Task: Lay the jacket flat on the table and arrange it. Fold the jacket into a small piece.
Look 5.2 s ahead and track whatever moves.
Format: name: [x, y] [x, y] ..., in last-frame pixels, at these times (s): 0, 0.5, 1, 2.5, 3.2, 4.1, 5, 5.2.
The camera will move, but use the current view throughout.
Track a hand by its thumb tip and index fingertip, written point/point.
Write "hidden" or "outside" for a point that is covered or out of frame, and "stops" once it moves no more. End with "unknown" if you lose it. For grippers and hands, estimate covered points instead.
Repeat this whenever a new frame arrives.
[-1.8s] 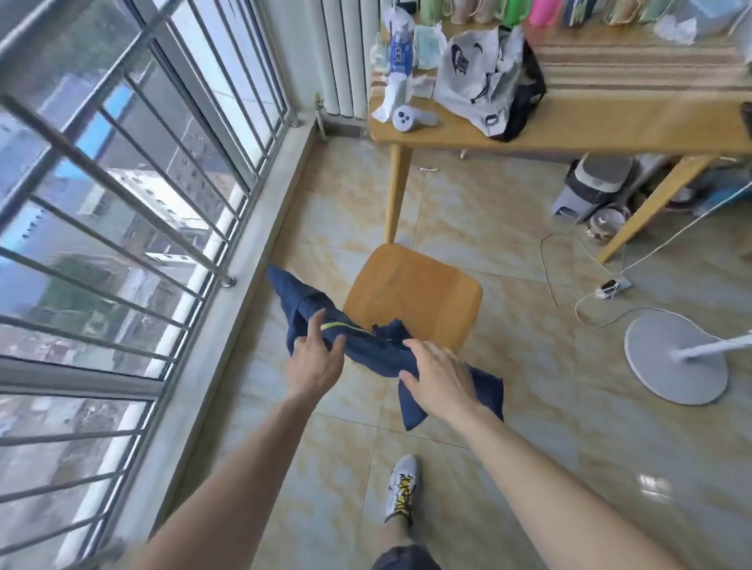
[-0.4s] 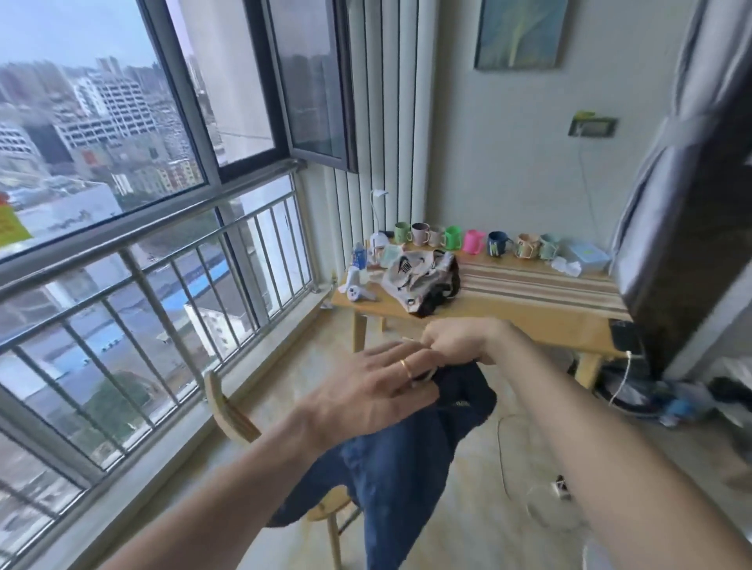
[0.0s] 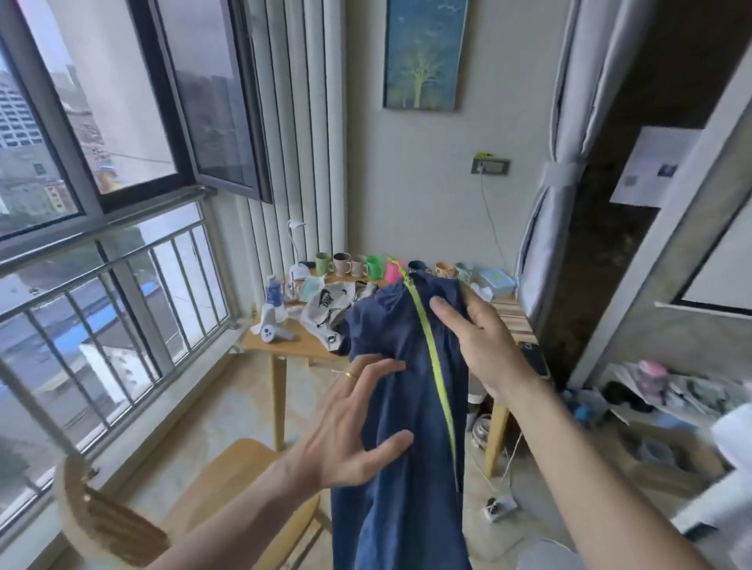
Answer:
navy blue jacket with neon zipper: [405, 417] [450, 305] [444, 265] [426, 309] [424, 328] [424, 329] [431, 301] [429, 309]
left hand: [411, 426]/[405, 367] [425, 292]/[430, 292] [419, 248]/[410, 262] [380, 279]/[380, 278] [412, 311]/[414, 301] [428, 328]/[432, 315] [423, 266]/[425, 273] [407, 272]/[410, 281]
right hand: [431, 298]/[417, 282] [470, 253]/[471, 234] [489, 226]/[488, 220] [451, 286]/[446, 284] [483, 297]/[486, 295] [501, 333]/[504, 338] [464, 297]/[469, 290] [473, 309]/[469, 302]

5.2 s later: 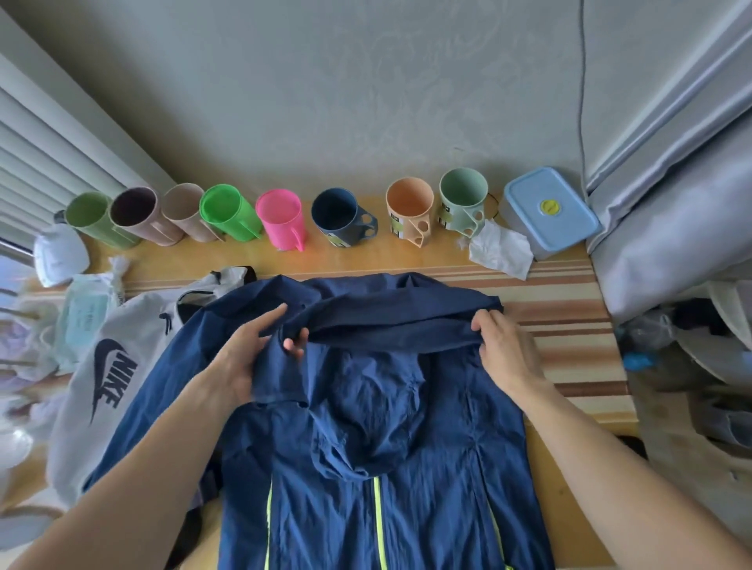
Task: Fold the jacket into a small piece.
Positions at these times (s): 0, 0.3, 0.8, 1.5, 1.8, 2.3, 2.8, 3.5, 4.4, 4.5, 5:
navy blue jacket with neon zipper: [370, 423] [375, 426] [376, 424] [379, 421] [376, 419] [363, 425] [341, 439] [381, 422] [392, 416] [392, 414] [389, 442]
left hand: [292, 309]/[309, 330] [287, 319]/[290, 330] [252, 313]/[259, 338] [314, 333]/[285, 316] [272, 333]/[268, 325] [172, 383]/[166, 386] [126, 397]/[118, 412] [278, 360]/[295, 335] [297, 378]/[304, 361] [278, 374]/[287, 358] [318, 404]/[311, 365]
right hand: [492, 350]/[481, 331] [531, 369]/[507, 339] [498, 337]/[492, 272] [497, 283]/[517, 293] [440, 327]/[443, 320] [242, 416]/[255, 410] [167, 414]/[163, 420] [345, 422]/[330, 366] [512, 325]/[545, 327] [521, 324]/[556, 313] [471, 392]/[478, 360]

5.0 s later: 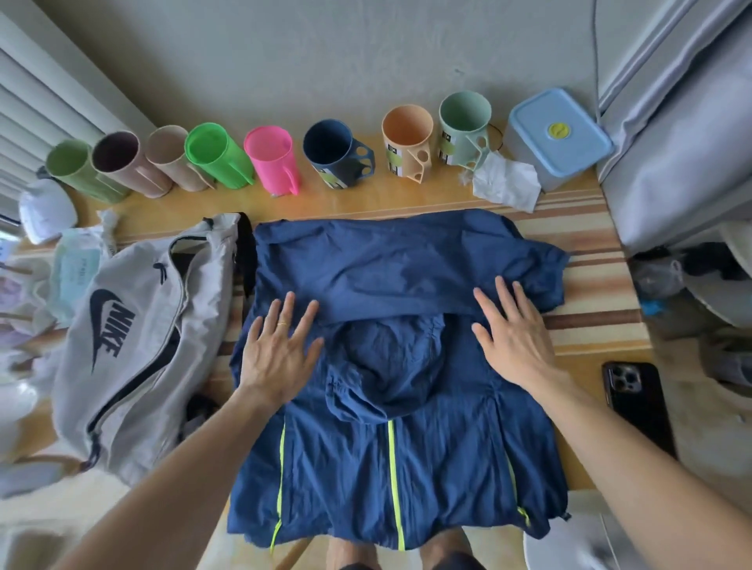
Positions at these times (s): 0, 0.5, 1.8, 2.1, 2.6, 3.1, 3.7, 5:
navy blue jacket with neon zipper: [394, 376] [392, 390] [394, 328] [400, 299] [408, 295] [443, 278] [487, 292] [470, 267]
left hand: [319, 339]/[311, 303] [296, 492]/[289, 449] [216, 291]/[235, 292] [276, 270]/[263, 276] [287, 309]/[251, 324] [382, 268]/[378, 259] [453, 311]/[462, 277] [414, 258]/[404, 280]
right hand: [477, 325]/[484, 294] [493, 493]/[512, 459] [590, 292]/[583, 285] [483, 255]/[517, 226] [379, 289]/[391, 283] [393, 292]/[385, 281] [485, 318]/[493, 285] [508, 268]/[521, 271]

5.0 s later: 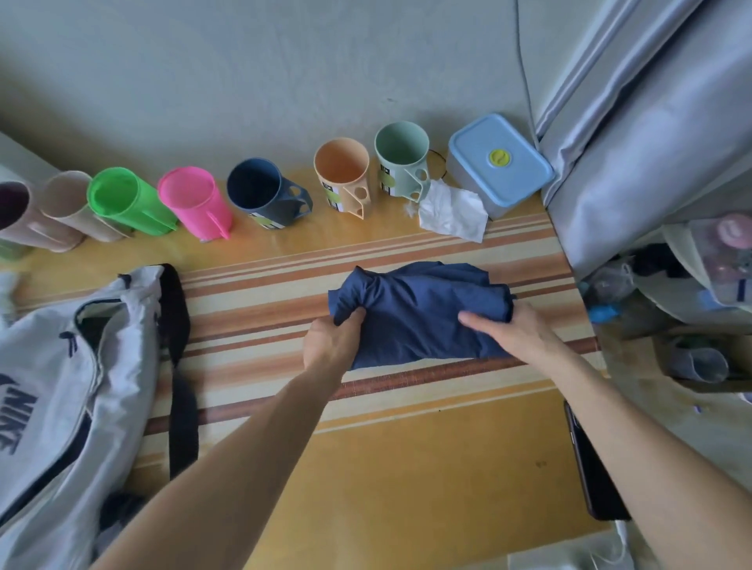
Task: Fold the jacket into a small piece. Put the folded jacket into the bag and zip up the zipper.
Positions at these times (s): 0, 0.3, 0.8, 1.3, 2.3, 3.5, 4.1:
navy blue jacket with neon zipper: [421, 315] [424, 313] [475, 292] [445, 312] [70, 420] hidden hidden
light grey Nike waist bag: [71, 411] [71, 411] [71, 411] [71, 411] [73, 434] [54, 426] [27, 438]
left hand: [360, 309]/[352, 331] [364, 308]/[337, 332] [470, 332]/[490, 304] [441, 306]/[421, 301] outside/[11, 456] outside outside
right hand: [459, 315]/[474, 316] [446, 309]/[446, 300] [475, 290]/[470, 299] [461, 309]/[466, 291] [79, 407]/[100, 353] outside outside

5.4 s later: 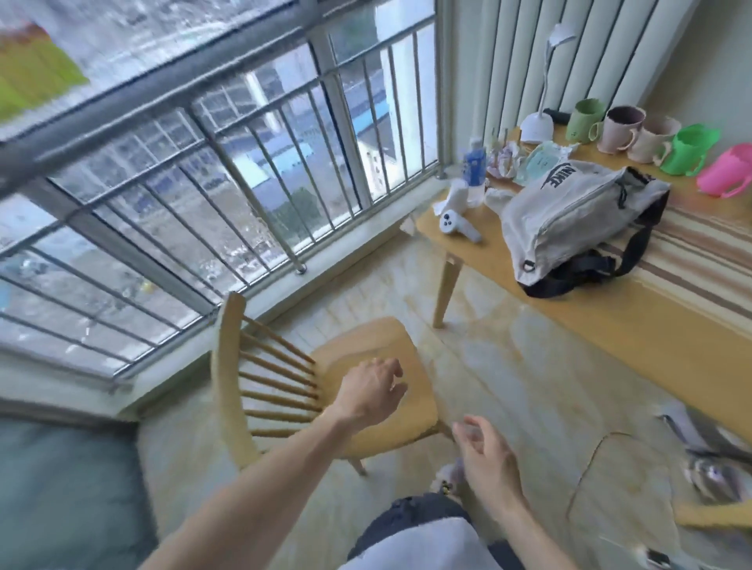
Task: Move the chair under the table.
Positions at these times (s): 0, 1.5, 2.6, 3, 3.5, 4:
wooden spindle-back chair: [335, 388] [267, 364] [275, 351] [339, 319] [470, 277] [551, 294]
left hand: [404, 380]/[398, 370] [221, 327]/[228, 322] [228, 320]/[243, 329] [326, 280]/[329, 277] [448, 254]/[446, 251] [504, 275]/[510, 269]
right hand: [455, 423]/[458, 419] [231, 390]/[232, 406] [245, 402]/[273, 410] [363, 357]/[370, 358] [511, 319]/[520, 322] [603, 326]/[608, 317]

